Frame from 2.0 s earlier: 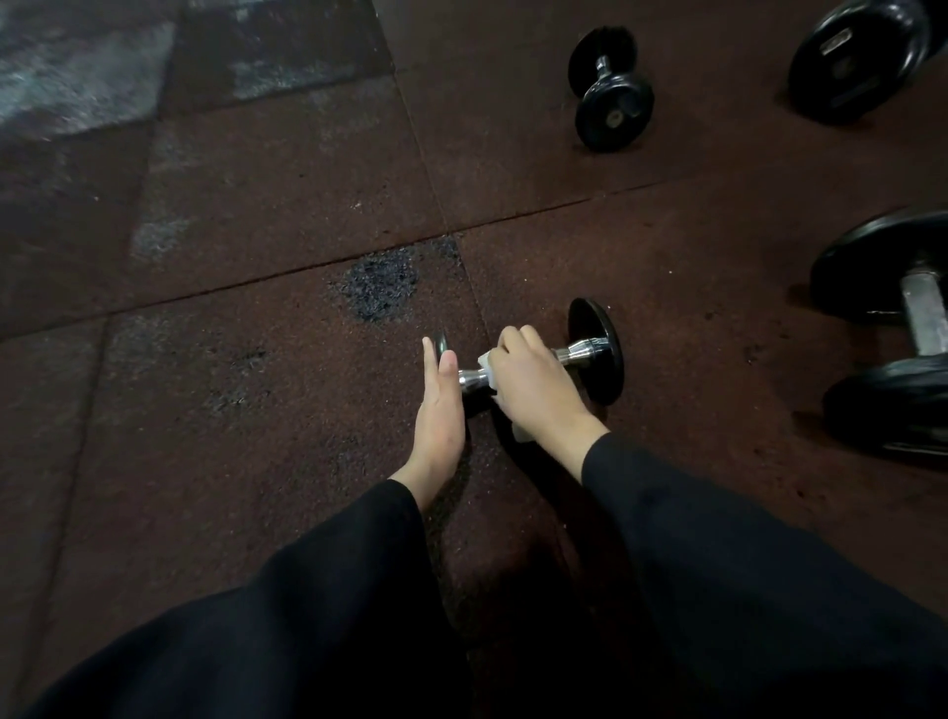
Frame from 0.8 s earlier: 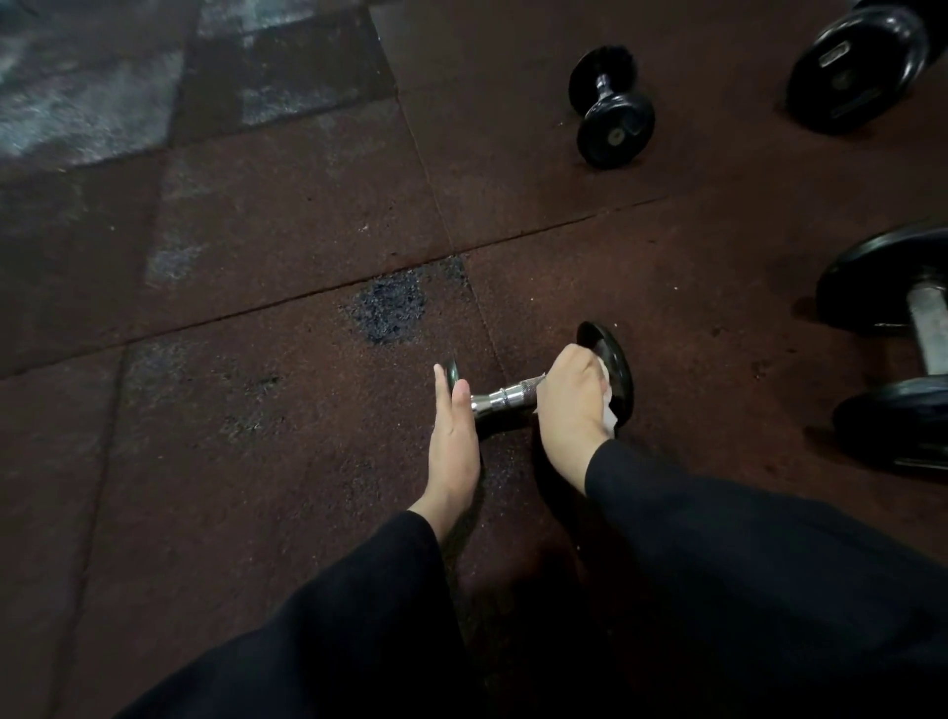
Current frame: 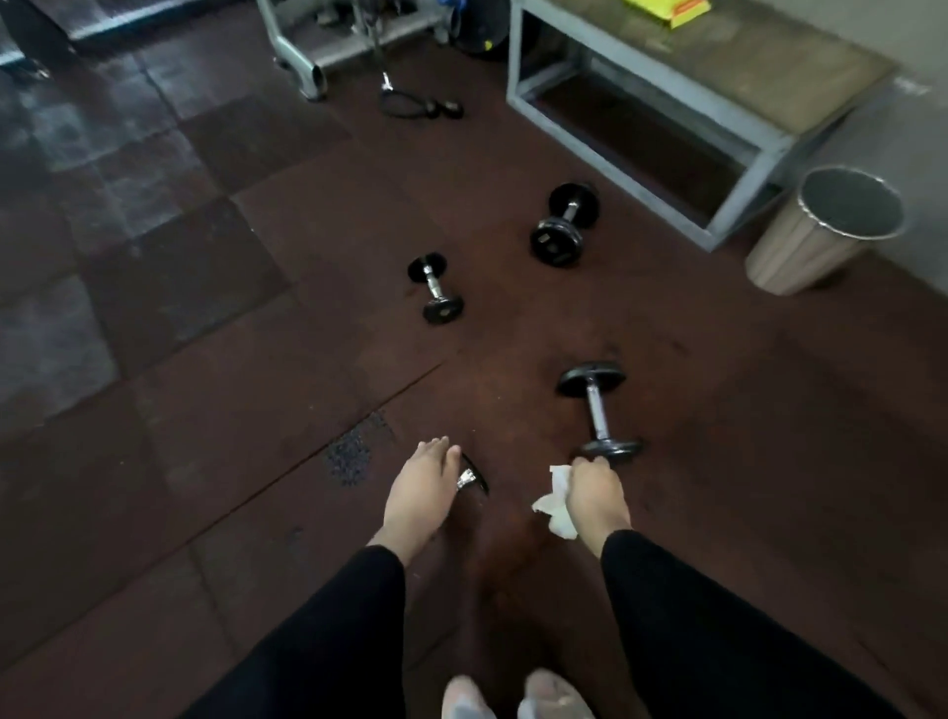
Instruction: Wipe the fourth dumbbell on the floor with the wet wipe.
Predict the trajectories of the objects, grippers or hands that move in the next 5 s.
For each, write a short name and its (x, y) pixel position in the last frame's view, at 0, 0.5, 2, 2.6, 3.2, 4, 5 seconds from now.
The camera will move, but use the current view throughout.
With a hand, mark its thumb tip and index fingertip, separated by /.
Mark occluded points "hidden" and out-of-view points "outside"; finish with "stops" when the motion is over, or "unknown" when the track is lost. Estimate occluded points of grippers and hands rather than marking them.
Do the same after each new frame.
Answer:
white wet wipe: (555, 504) (790, 490) (710, 334) (635, 420) (607, 425) (600, 416) (617, 436)
left hand: (452, 446)/(443, 433) (677, 387)/(649, 377) (703, 366)/(688, 380) (624, 438)/(607, 455) (602, 444)/(583, 455) stops
right hand: (574, 491)/(581, 470) (824, 476)/(809, 451) (714, 335)/(687, 333) (629, 410)/(618, 417) (594, 438)/(592, 444) (593, 438)/(587, 447) (614, 425)/(610, 430)

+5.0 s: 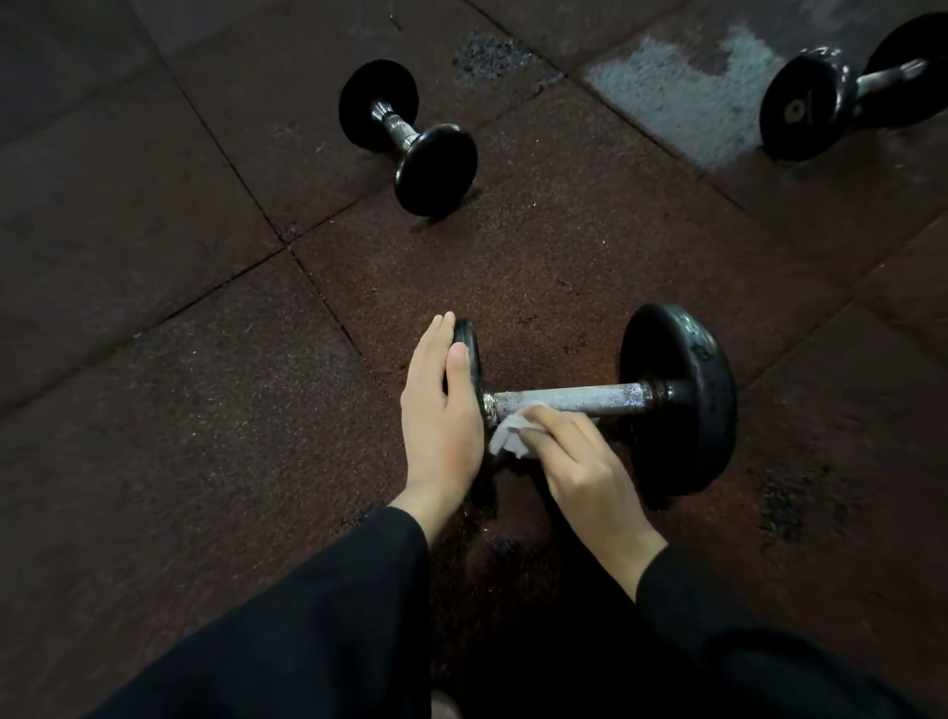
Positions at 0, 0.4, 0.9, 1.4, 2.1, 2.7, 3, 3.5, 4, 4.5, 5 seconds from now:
white wet wipe: (512, 434) (517, 402) (555, 381) (538, 396) (557, 389) (664, 410) (673, 408) (591, 359) (514, 385) (496, 388) (507, 402)
right hand: (538, 425)/(528, 424) (537, 423)/(536, 408) (577, 380)/(563, 376) (570, 437)/(554, 413) (584, 448)/(581, 419) (601, 370)/(594, 354) (596, 367)/(599, 351) (592, 367)/(590, 353) (539, 385)/(530, 378) (505, 392)/(489, 389) (521, 435)/(496, 403)

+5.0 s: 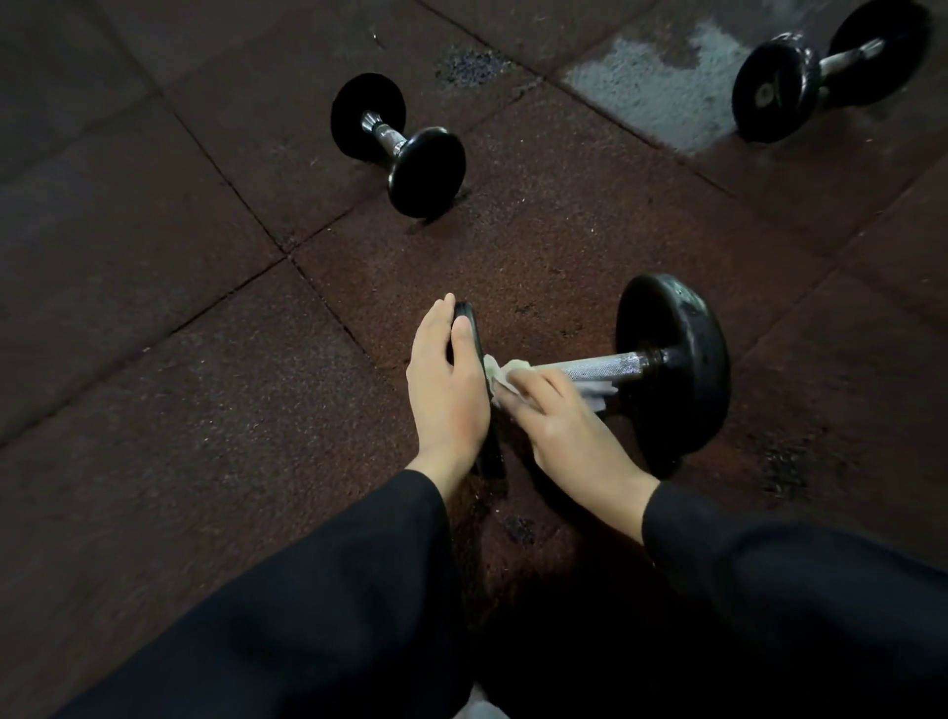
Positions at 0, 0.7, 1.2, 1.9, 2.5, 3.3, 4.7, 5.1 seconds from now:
white wet wipe: (511, 381) (516, 415) (556, 362) (584, 341) (595, 330) (588, 339) (496, 311) (492, 311)
medium black dumbbell with steel handle: (572, 372) (572, 376) (569, 379) (566, 381) (565, 377) (567, 372) (560, 301) (559, 305)
left hand: (457, 318)/(452, 292) (458, 321)/(453, 293) (455, 323)/(452, 295) (454, 326)/(448, 296) (458, 312)/(448, 290) (493, 377)/(433, 320) (443, 241)/(446, 270) (444, 250)/(445, 276)
right hand: (527, 410)/(500, 384) (533, 403)/(523, 397) (572, 364)/(572, 354) (587, 352)/(586, 336) (607, 355)/(609, 340) (605, 348)/(600, 331) (525, 358)/(508, 328) (509, 306)/(492, 302)

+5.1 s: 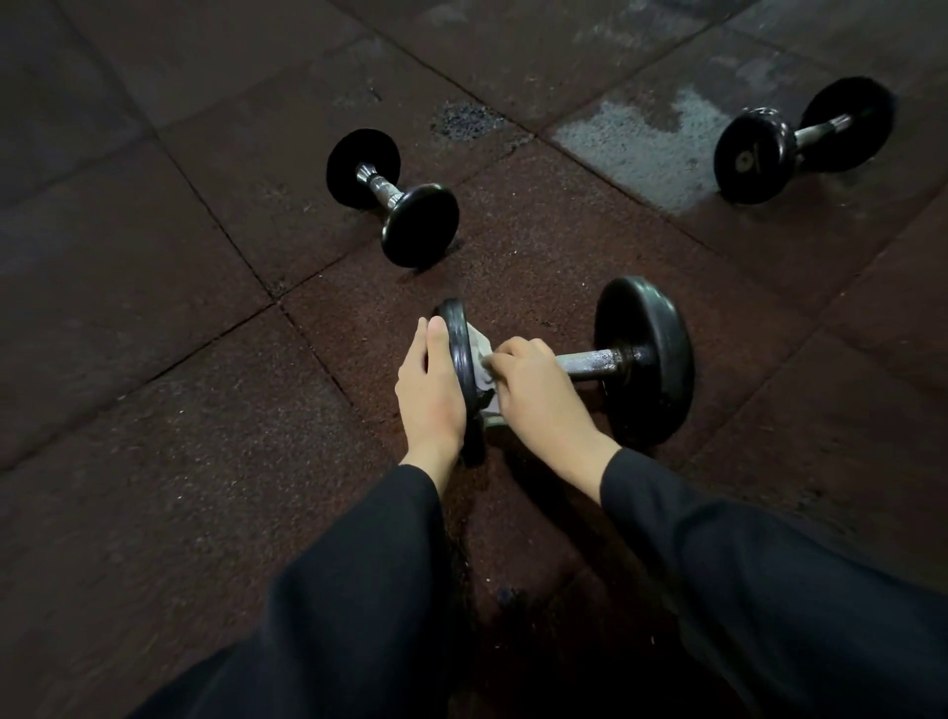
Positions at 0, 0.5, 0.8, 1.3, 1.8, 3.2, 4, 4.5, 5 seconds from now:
white wet wipe: (484, 371) (492, 400) (497, 406) (540, 379) (559, 383) (563, 344) (632, 388) (639, 390) (643, 355)
right hand: (502, 367)/(484, 361) (509, 411)/(506, 418) (514, 411)/(516, 414) (554, 362)/(545, 350) (569, 344)/(557, 334) (579, 404)/(574, 406) (583, 361)/(595, 339) (591, 355)/(599, 338) (584, 327)/(583, 318)

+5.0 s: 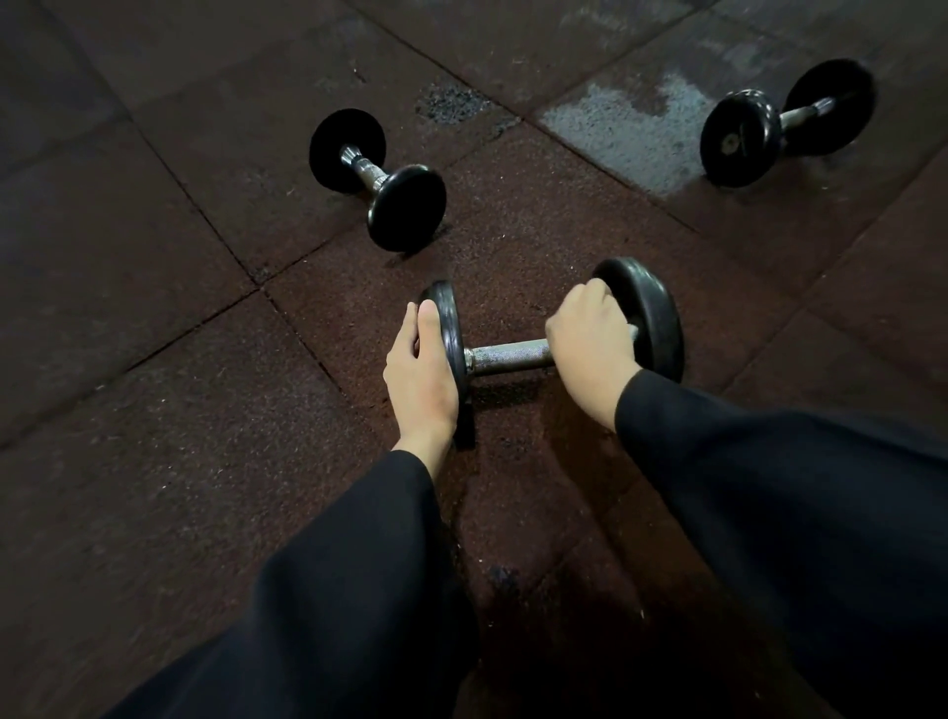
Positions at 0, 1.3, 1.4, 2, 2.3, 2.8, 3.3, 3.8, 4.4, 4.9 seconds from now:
white wet wipe: (633, 334) (482, 370) (484, 379) (482, 378) (487, 390) (518, 401) (530, 405) (530, 406) (522, 418) (493, 336)
medium black dumbbell with steel handle: (541, 353) (539, 348) (541, 348) (539, 347) (540, 349) (539, 348) (540, 349) (541, 360) (528, 377) (511, 336)
left hand: (424, 297)/(415, 322) (429, 291)/(427, 317) (426, 294)/(424, 319) (427, 288)/(420, 319) (428, 290)/(424, 317) (428, 290)/(423, 318) (502, 370)/(410, 319) (479, 401)/(415, 328) (454, 373)/(423, 349) (406, 290)/(384, 270)
right hand: (574, 306)/(572, 298) (480, 345)/(468, 319) (482, 345)/(471, 317) (485, 380)/(467, 334) (485, 356)/(477, 328) (527, 336)/(510, 315) (533, 320)/(520, 302) (532, 326)/(516, 314) (514, 357)/(497, 357) (511, 339)/(489, 324)

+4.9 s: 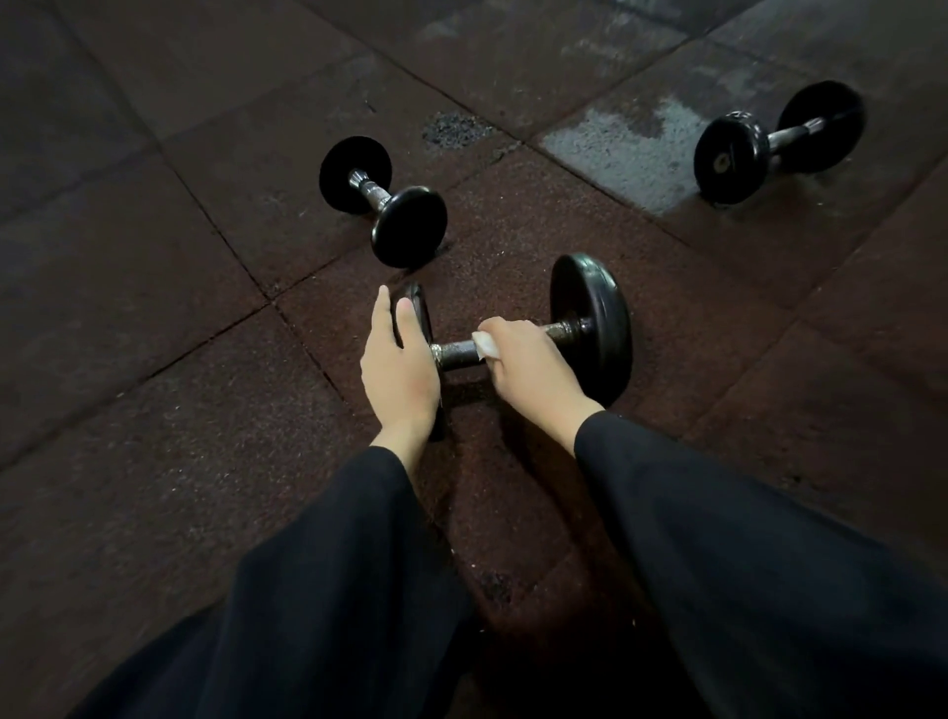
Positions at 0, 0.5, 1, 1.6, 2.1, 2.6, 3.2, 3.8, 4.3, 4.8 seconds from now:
white wet wipe: (486, 345) (461, 362) (440, 350) (464, 385) (475, 370) (463, 355) (531, 363) hidden hidden (529, 397)
right hand: (503, 349)/(482, 334) (478, 366)/(464, 354) (447, 345)/(435, 266) (465, 393)/(455, 339) (492, 371)/(475, 325) (481, 354)/(469, 353) (462, 364)/(473, 330) (501, 358)/(506, 366) (518, 328)/(524, 325) (536, 312)/(529, 303)

